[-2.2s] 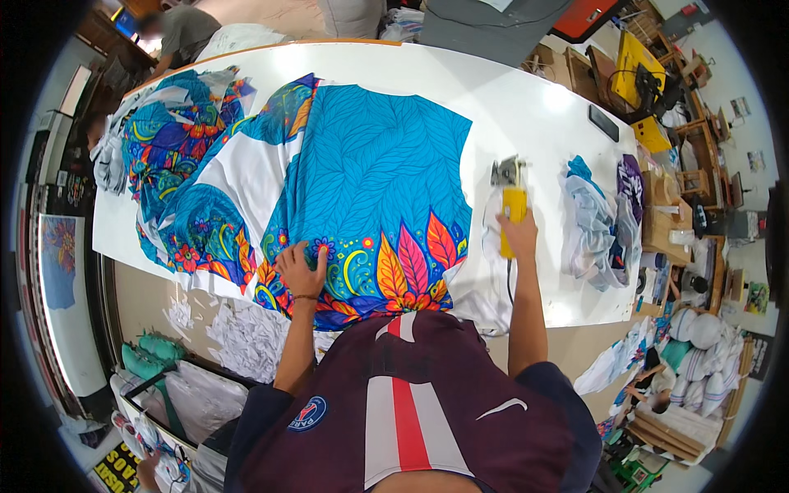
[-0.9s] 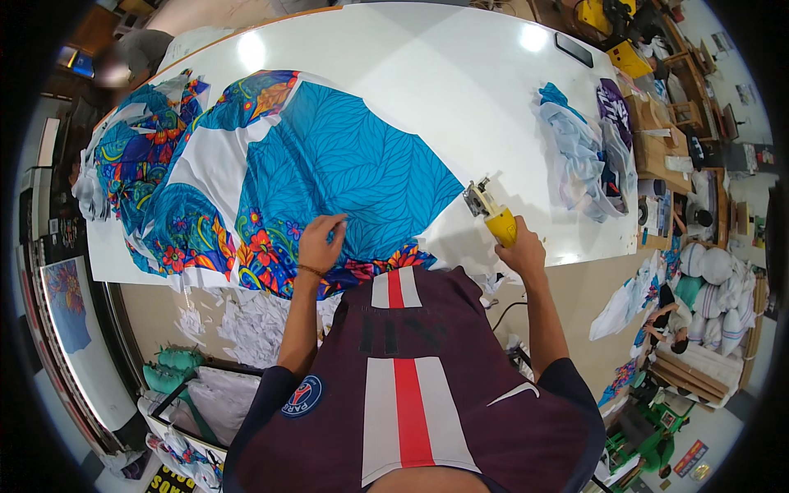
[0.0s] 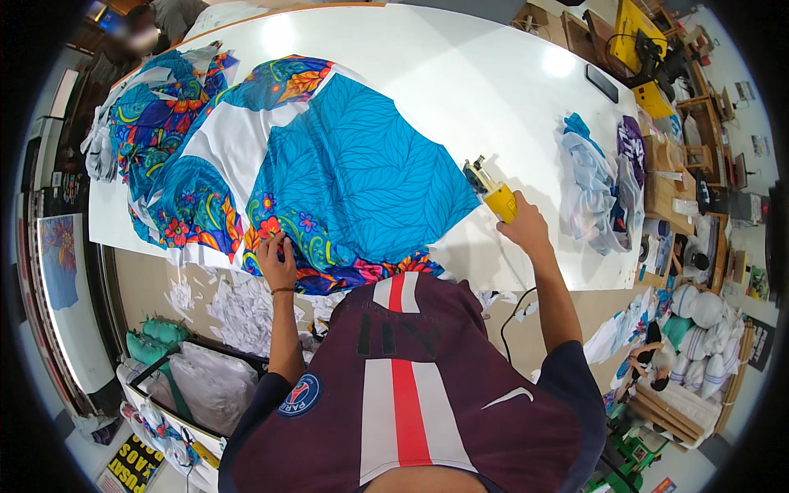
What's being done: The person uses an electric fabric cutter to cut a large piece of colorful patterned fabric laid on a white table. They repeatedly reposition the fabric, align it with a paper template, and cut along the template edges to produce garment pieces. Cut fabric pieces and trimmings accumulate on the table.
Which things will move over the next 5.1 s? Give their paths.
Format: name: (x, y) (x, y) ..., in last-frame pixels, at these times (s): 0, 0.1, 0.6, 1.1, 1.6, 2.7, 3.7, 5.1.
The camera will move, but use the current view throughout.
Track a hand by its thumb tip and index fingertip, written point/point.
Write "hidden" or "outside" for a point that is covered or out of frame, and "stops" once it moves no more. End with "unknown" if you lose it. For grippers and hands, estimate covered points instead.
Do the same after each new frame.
yellow electric fabric cutter: (496, 196) (493, 190) (471, 152) (478, 143) (463, 140) (423, 107) (380, 75) (544, 121)
floral and white printed fabric sheet: (216, 166) (216, 166) (216, 166) (216, 166) (216, 166) (216, 166) (216, 166) (222, 148)
left hand: (286, 240)/(282, 234) (288, 241)/(282, 236) (294, 241)/(283, 237) (294, 239)/(285, 238) (294, 239)/(285, 239) (296, 238)/(288, 239) (298, 242)/(289, 243) (255, 174)/(239, 174)
right hand: (502, 226)/(514, 199) (499, 221)/(511, 193) (479, 186)/(491, 155) (501, 171)/(496, 138) (485, 170)/(485, 135) (439, 133)/(451, 110) (410, 100)/(415, 79) (533, 132)/(536, 132)

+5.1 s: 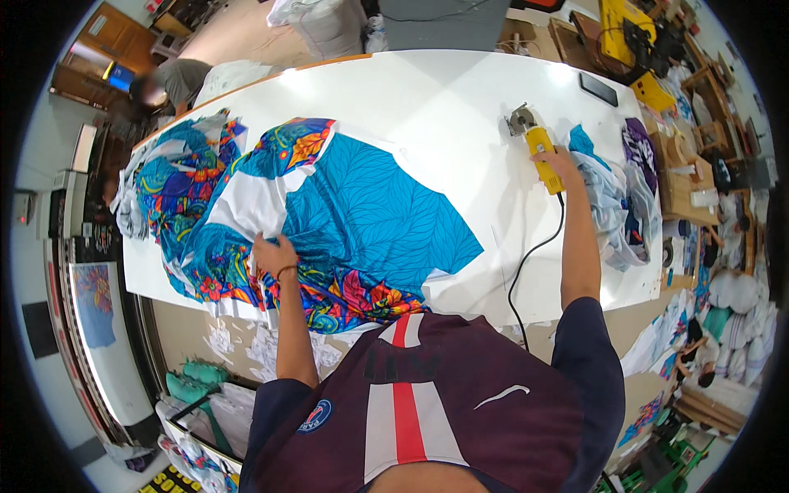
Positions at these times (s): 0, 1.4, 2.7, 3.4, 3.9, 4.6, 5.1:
yellow electric fabric cutter: (539, 147) (571, 136) stops
teal floral shirt body panel: (367, 232) (351, 229) (427, 170) (480, 133) (520, 86) (458, 130) (449, 134)
floral and white printed fabric sheet: (240, 216) (236, 238) (272, 227) (251, 174) (167, 194) (284, 193) (292, 181)
left hand: (275, 233)/(261, 234) (421, 248)/(417, 229) (319, 249)/(332, 228) (119, 194)/(129, 166) (64, 333)/(55, 283) (236, 322)/(240, 314) (242, 312)/(249, 313)
right hand: (533, 157)/(537, 156) (473, 264)/(475, 259) (421, 212)/(393, 201) (605, 67)/(589, 56) (721, 126)/(707, 98) (582, 179)/(585, 178) (539, 181)/(546, 176)

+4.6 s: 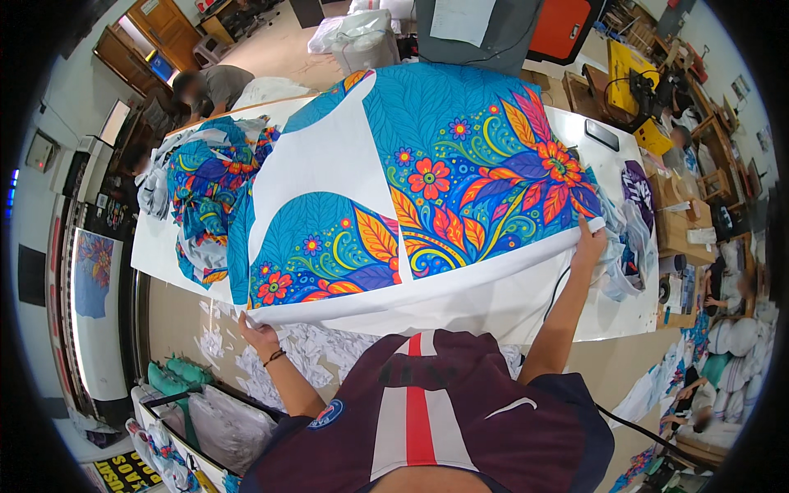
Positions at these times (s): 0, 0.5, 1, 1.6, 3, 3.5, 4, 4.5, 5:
yellow electric fabric cutter: (577, 184) (577, 184) (575, 169) (576, 187) (567, 261) (498, 351) (482, 362) stops
teal floral shirt body panel: (475, 166) (466, 171) (453, 173) (455, 176) (457, 203) stops
left hand: (240, 312)/(246, 306) (248, 305)/(253, 309) (319, 240)/(311, 233) (478, 281)/(489, 263) (389, 316)/(353, 277) (380, 309)/(368, 275) (359, 298)/(347, 272) (357, 295)/(344, 268) (423, 346)/(427, 342)
right hand: (581, 215)/(585, 214) (543, 216)/(549, 211) (574, 175)/(591, 170) (569, 188)/(578, 192) (547, 272)/(564, 261) (471, 367)/(494, 342) (462, 383)/(486, 354) stops

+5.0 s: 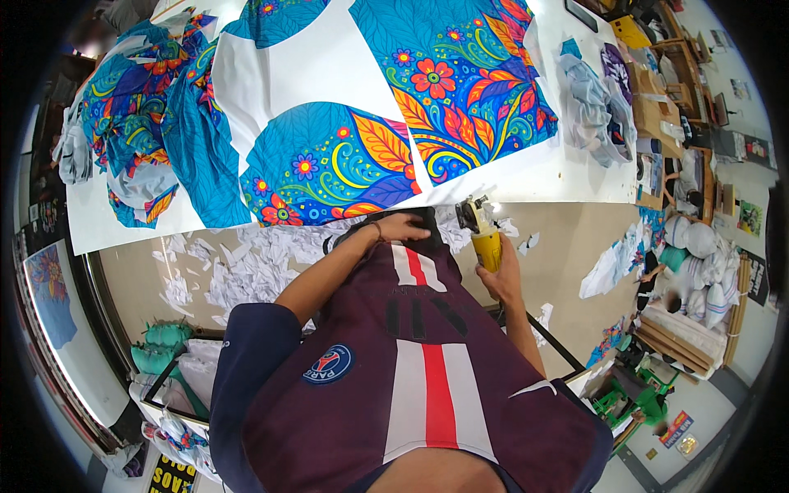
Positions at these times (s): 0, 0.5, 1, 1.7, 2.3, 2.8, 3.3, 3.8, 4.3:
yellow electric fabric cutter: (485, 239) (479, 243) (469, 246) (463, 234) (461, 218) (457, 204) (444, 164) (433, 129) (417, 88)
left hand: (425, 232)/(424, 226) (413, 204)/(409, 203) (421, 208)/(417, 211) (419, 213)/(417, 222) (360, 188)/(336, 150) (357, 194)/(332, 156) (357, 194)/(333, 161) (356, 194)/(334, 166) (357, 196)/(337, 170)
right hand: (481, 266)/(500, 233) (476, 269)/(494, 236) (464, 272)/(484, 237) (458, 258)/(480, 228) (456, 239)/(477, 210) (455, 227)/(475, 196) (442, 188)/(461, 157) (429, 149)/(449, 118) (412, 106)/(432, 76)

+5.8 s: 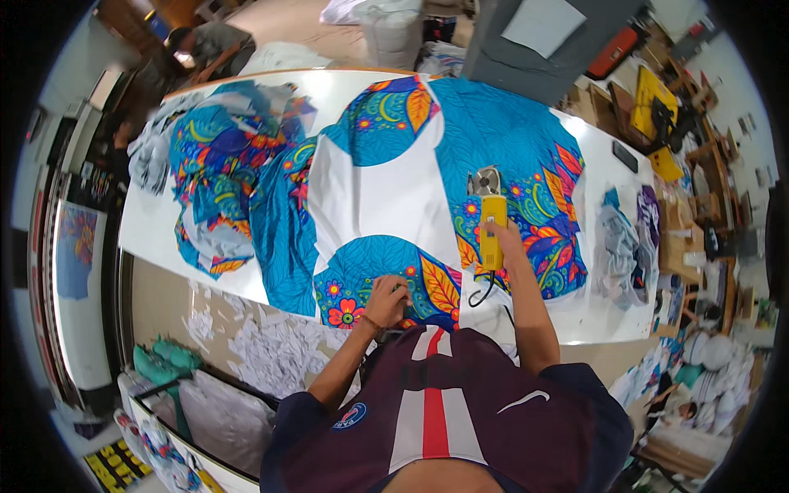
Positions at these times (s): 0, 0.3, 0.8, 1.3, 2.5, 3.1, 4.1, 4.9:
yellow electric fabric cutter: (492, 217) (522, 235) (565, 269) (545, 277) (478, 263) (476, 248) (485, 207) (468, 169)
floral and white printed fabric sheet: (364, 210) (355, 181) (356, 213) (355, 224) stops
left hand: (406, 299)/(406, 294) (376, 197)/(374, 194) (393, 281)/(379, 267) (403, 238)/(390, 202) (421, 266)/(418, 260) stops
right hand: (482, 220)/(484, 216) (510, 241)/(517, 233) (555, 275)/(562, 265) (535, 285)/(540, 279) (470, 282)/(493, 271) (465, 264)/(489, 257) (483, 227)/(499, 209) (473, 190)/(481, 162)

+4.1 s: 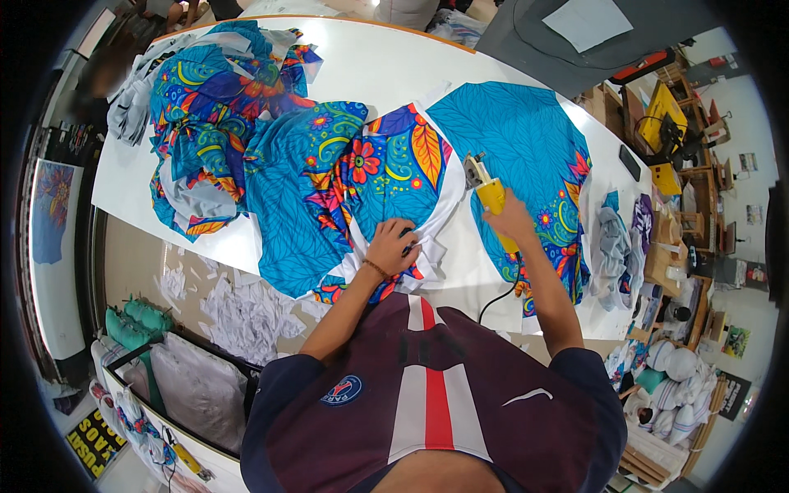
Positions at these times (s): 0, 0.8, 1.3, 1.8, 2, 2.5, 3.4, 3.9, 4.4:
yellow electric fabric cutter: (489, 194) (476, 151) (459, 127) (467, 135) (498, 177) (542, 299) (530, 293) (526, 285) (523, 302)
teal floral shirt body panel: (524, 173) (524, 173) (524, 173) (524, 173) (524, 173) (527, 185) (427, 162) (439, 166) (453, 167)
floral and white printed fabric sheet: (351, 197) (351, 197) (351, 197) (351, 196) (336, 186) (295, 156) stops
left hand: (418, 249)/(414, 242) (416, 253)/(413, 244) (418, 254)/(415, 244) (408, 238)/(403, 222) (362, 188)/(355, 184) (462, 133)/(452, 112) (345, 163)/(319, 135) (492, 141)/(497, 116) (528, 141)/(524, 112)
right hand: (486, 214)/(503, 197) (479, 174)/(490, 146) (463, 146)/(474, 125) (462, 154)/(474, 137) (489, 193)/(497, 179) (532, 306)/(541, 296) (518, 299)/(524, 294) (516, 292)/(521, 287) (513, 309)/(518, 307)

